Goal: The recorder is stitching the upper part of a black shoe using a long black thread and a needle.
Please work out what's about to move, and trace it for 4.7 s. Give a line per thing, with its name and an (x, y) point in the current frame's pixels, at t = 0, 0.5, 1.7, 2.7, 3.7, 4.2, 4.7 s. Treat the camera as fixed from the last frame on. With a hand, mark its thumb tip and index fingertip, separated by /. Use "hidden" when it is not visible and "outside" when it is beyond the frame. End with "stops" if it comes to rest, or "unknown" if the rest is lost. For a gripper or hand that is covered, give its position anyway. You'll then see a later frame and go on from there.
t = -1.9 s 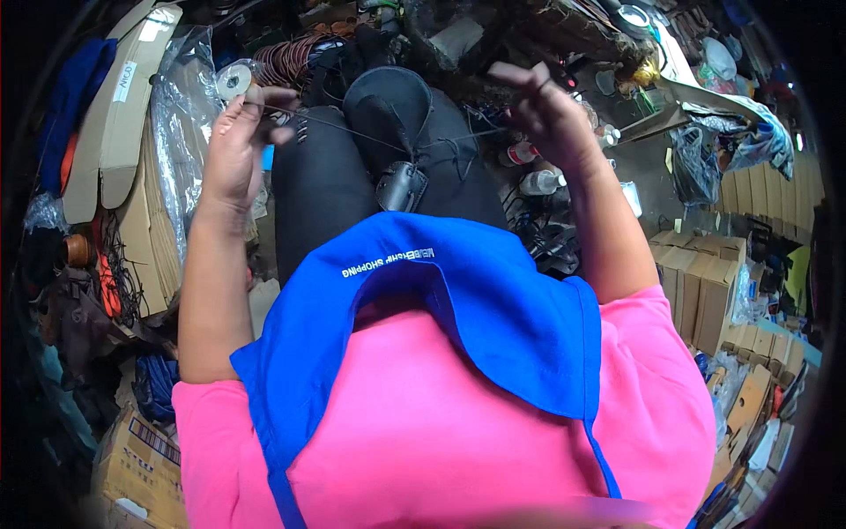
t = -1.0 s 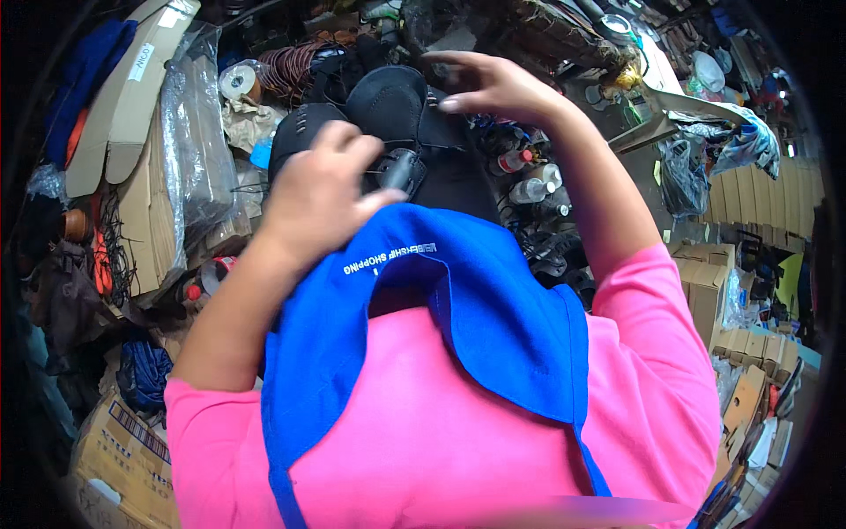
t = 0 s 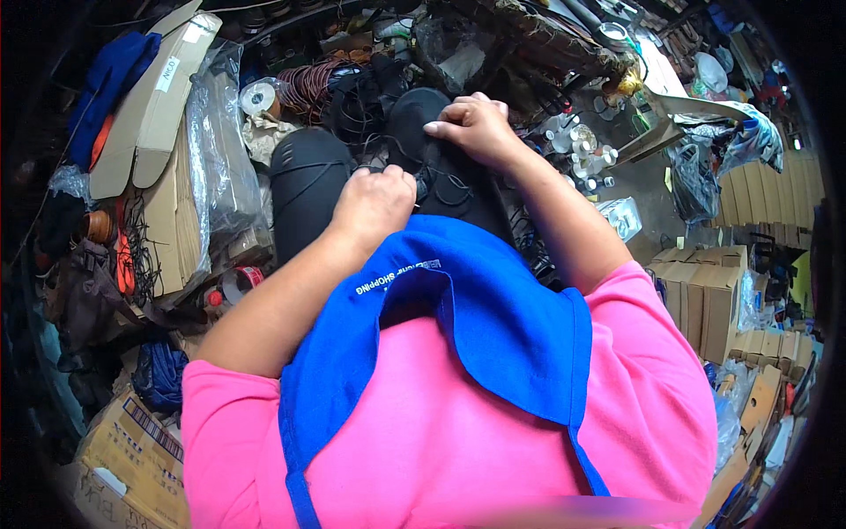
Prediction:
black shoe upper: (418, 143) (414, 148) (408, 161) (410, 157) stops
long black thread: (443, 183) (443, 183) hidden hidden (452, 172) (380, 157) (443, 171)
left hand: (395, 202)/(394, 189) (398, 213)/(394, 184) (433, 143)/(430, 115) (418, 139)/(431, 127) (394, 154)/(404, 118) (229, 125)/(236, 113) (383, 161)/(387, 150)
right hand: (429, 129)/(445, 125) (421, 154)/(441, 148) (463, 165)/(463, 163) (461, 158)/(448, 148) (447, 160)/(438, 149) (457, 177)/(433, 157) (465, 171)/(438, 157)

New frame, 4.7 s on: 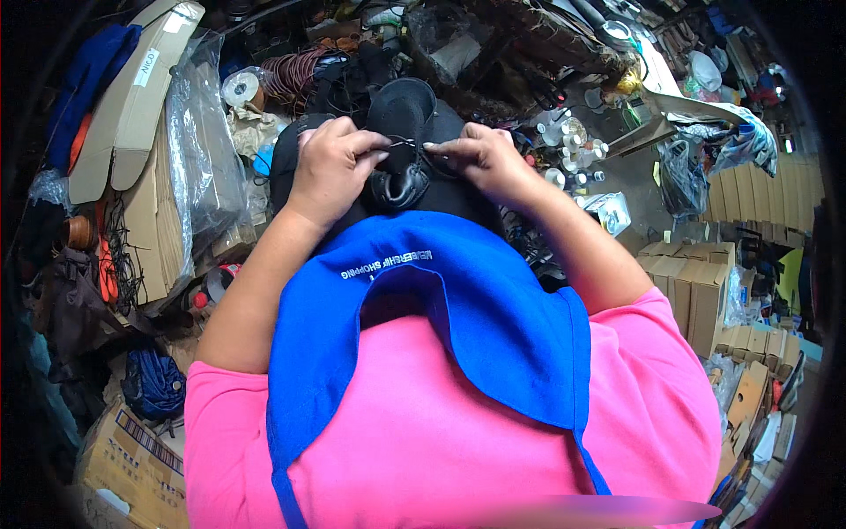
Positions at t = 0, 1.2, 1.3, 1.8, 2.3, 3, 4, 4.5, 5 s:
long black thread: (436, 167) (447, 171) (447, 173) (440, 170) (436, 170) (448, 142) (367, 147) (376, 145) (372, 154)
metal sewing needle: (411, 143) (421, 146) (428, 147) (400, 148) (409, 154) (405, 149) hidden hidden hidden
metal sewing needle: (395, 144) (405, 146) (402, 149) (432, 149) hidden hidden (491, 130) hidden hidden
left hand: (374, 156)/(378, 145) (391, 151)/(404, 137) (387, 157)/(401, 141) (378, 155)/(386, 145) (402, 154)/(400, 143) (393, 152)/(397, 143) (259, 169)/(266, 162) (256, 178)/(254, 162) unknown
right hand: (459, 167)/(431, 151) (454, 155)/(428, 144) (456, 159)/(431, 144) (448, 160)/(431, 140) (427, 151)/(427, 141) (471, 154)/(474, 150) (506, 136)/(509, 139) (495, 160)/(490, 145) (635, 227)/(629, 219)

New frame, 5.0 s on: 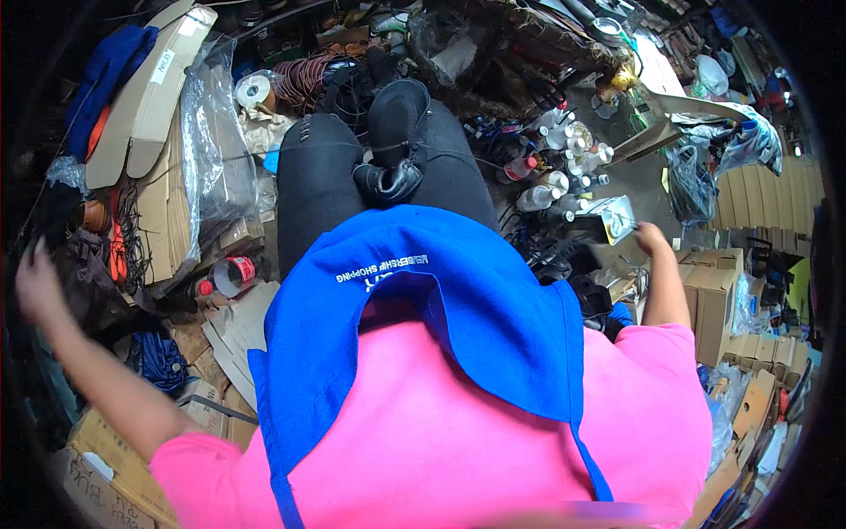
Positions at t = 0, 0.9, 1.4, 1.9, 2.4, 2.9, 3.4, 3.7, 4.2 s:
black shoe upper: (394, 145) (403, 151) (401, 150) (406, 144) (401, 143) (401, 143) (401, 143) (412, 150) (405, 144)
long black thread: (370, 147) (427, 150) (415, 145) (430, 141) (378, 132) (388, 144) (439, 148) stops
left hand: (36, 242)/(25, 244) (407, 145)/(418, 133) (397, 137)/(417, 120) (392, 154)/(392, 140) (266, 85)/(297, 78) (270, 90)/(268, 120) (326, 112)/(320, 83) (427, 127)/(425, 96) (421, 123)/(423, 107)
right hand: (638, 234)/(632, 226) (440, 152)/(435, 141) (436, 152)/(433, 149) (436, 131)/(435, 131) (487, 83)/(467, 100) (531, 116)/(531, 151) (485, 130)/(482, 113) (439, 158)/(456, 154) (467, 150)/(442, 133)

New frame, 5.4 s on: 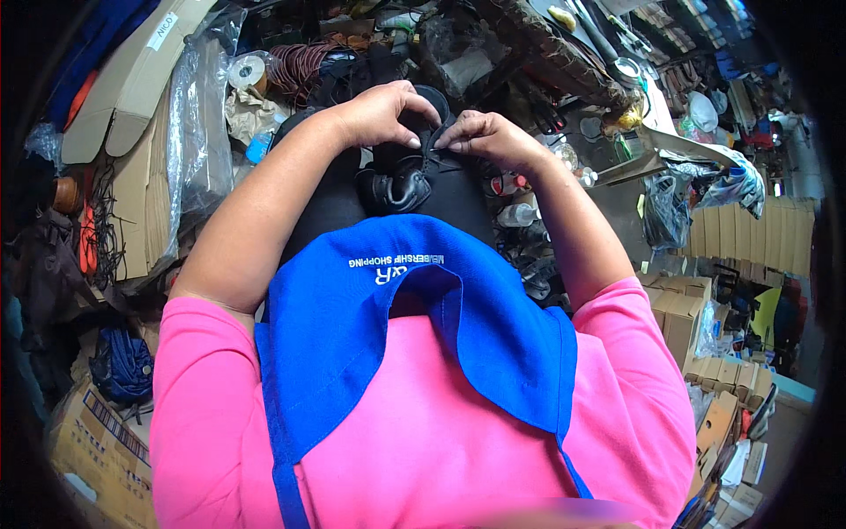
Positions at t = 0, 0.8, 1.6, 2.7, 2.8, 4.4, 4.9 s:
long black thread: (447, 161) (432, 167) (440, 168) (428, 160) (429, 160) (376, 145) (379, 149)
metal sewing needle: hidden (394, 155) (408, 151) hidden hidden (520, 140) (495, 141)
metal sewing needle: (432, 148) (414, 147) (425, 151) hidden hidden (233, 137) hidden
left hand: (409, 147)/(433, 124) (370, 156)/(381, 146) (386, 152)/(399, 145) (408, 155)/(409, 144) (404, 154)/(406, 144) (230, 146)/(241, 133) (265, 170)/(265, 156)
right hand: (451, 153)/(436, 144) (452, 176)/(433, 154) (452, 153)/(434, 147) (431, 152)/(438, 148) (432, 151)/(440, 148) (532, 151)/(530, 151) (491, 172)/(486, 157)

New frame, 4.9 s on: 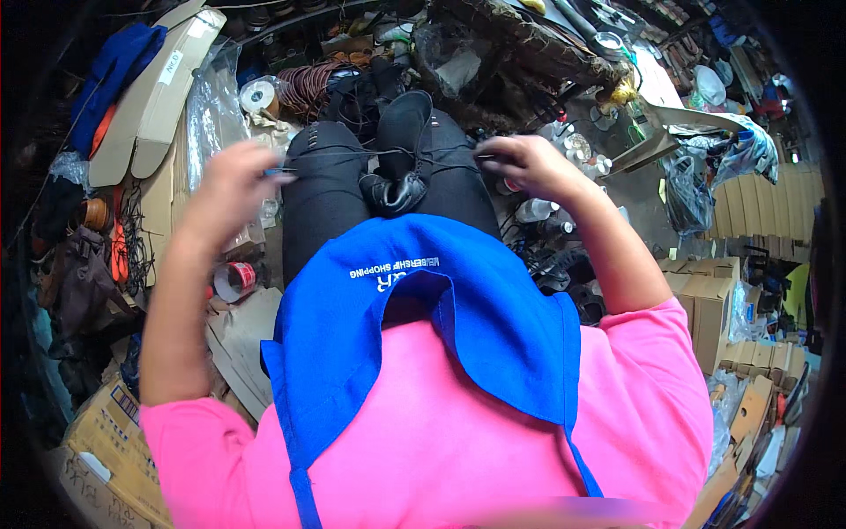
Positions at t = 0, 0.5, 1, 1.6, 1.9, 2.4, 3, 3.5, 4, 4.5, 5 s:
long black thread: (377, 152) (377, 157) (432, 149) (428, 157) (422, 157) (410, 154) (373, 131) (377, 135) (387, 152) (445, 170) (445, 170)
metal sewing needle: (492, 134) (464, 139) (434, 145) hidden hidden hidden hidden hidden hidden hidden hidden
left hand: (275, 181)/(273, 168) (28, 248)/(22, 240) (418, 145)/(424, 116) (411, 159)/(420, 148) (405, 163)/(423, 152) (386, 157)/(385, 126) (273, 77)/(310, 77) (283, 74)/(302, 96) (254, 156)/(260, 155) (172, 163)/(175, 132) (227, 147)/(231, 113)
right hand: (490, 163)/(484, 150) (634, 212)/(629, 206) (454, 141)/(447, 135) (447, 167)/(435, 156) (450, 170)/(442, 166) (426, 155)/(427, 147) (454, 111)/(447, 107) (503, 83)/(479, 91) (514, 175)/(510, 171) (412, 132)/(417, 88) (420, 163)/(451, 144)

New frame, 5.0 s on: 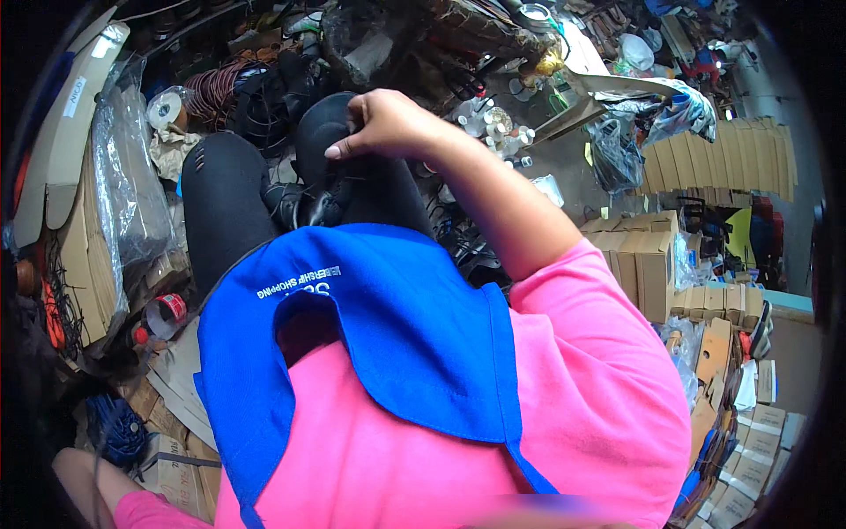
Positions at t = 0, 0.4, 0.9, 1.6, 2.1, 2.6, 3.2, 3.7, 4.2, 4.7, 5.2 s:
long black thread: (357, 176) (357, 176) (357, 176) (349, 164) (344, 156) (349, 155) (341, 153) (349, 155) (340, 158) (339, 162) (267, 145)
metal sewing needle: hidden hidden hidden hidden (362, 145) (347, 146) (346, 149) (353, 146) (331, 149) stops
left hand: (124, 179)/(126, 138) (255, 153)/(260, 108) (335, 210)/(319, 193) (324, 129)/(330, 104) (332, 129)/(339, 101) (327, 132)/(341, 123) (320, 136)/(342, 130) (325, 150)/(348, 124) (313, 132)/(311, 93) (310, 164)/(304, 159) (145, 148)/(146, 139)
right hand: (331, 158)/(363, 132) (330, 150)/(362, 138) (350, 123)/(376, 134) (342, 159)/(352, 143) (394, 156)/(381, 145) (383, 151)/(360, 140) (376, 155)/(359, 146) (374, 149)/(355, 143) (354, 150)/(347, 141) (364, 166)/(346, 151) (369, 169)/(343, 157)

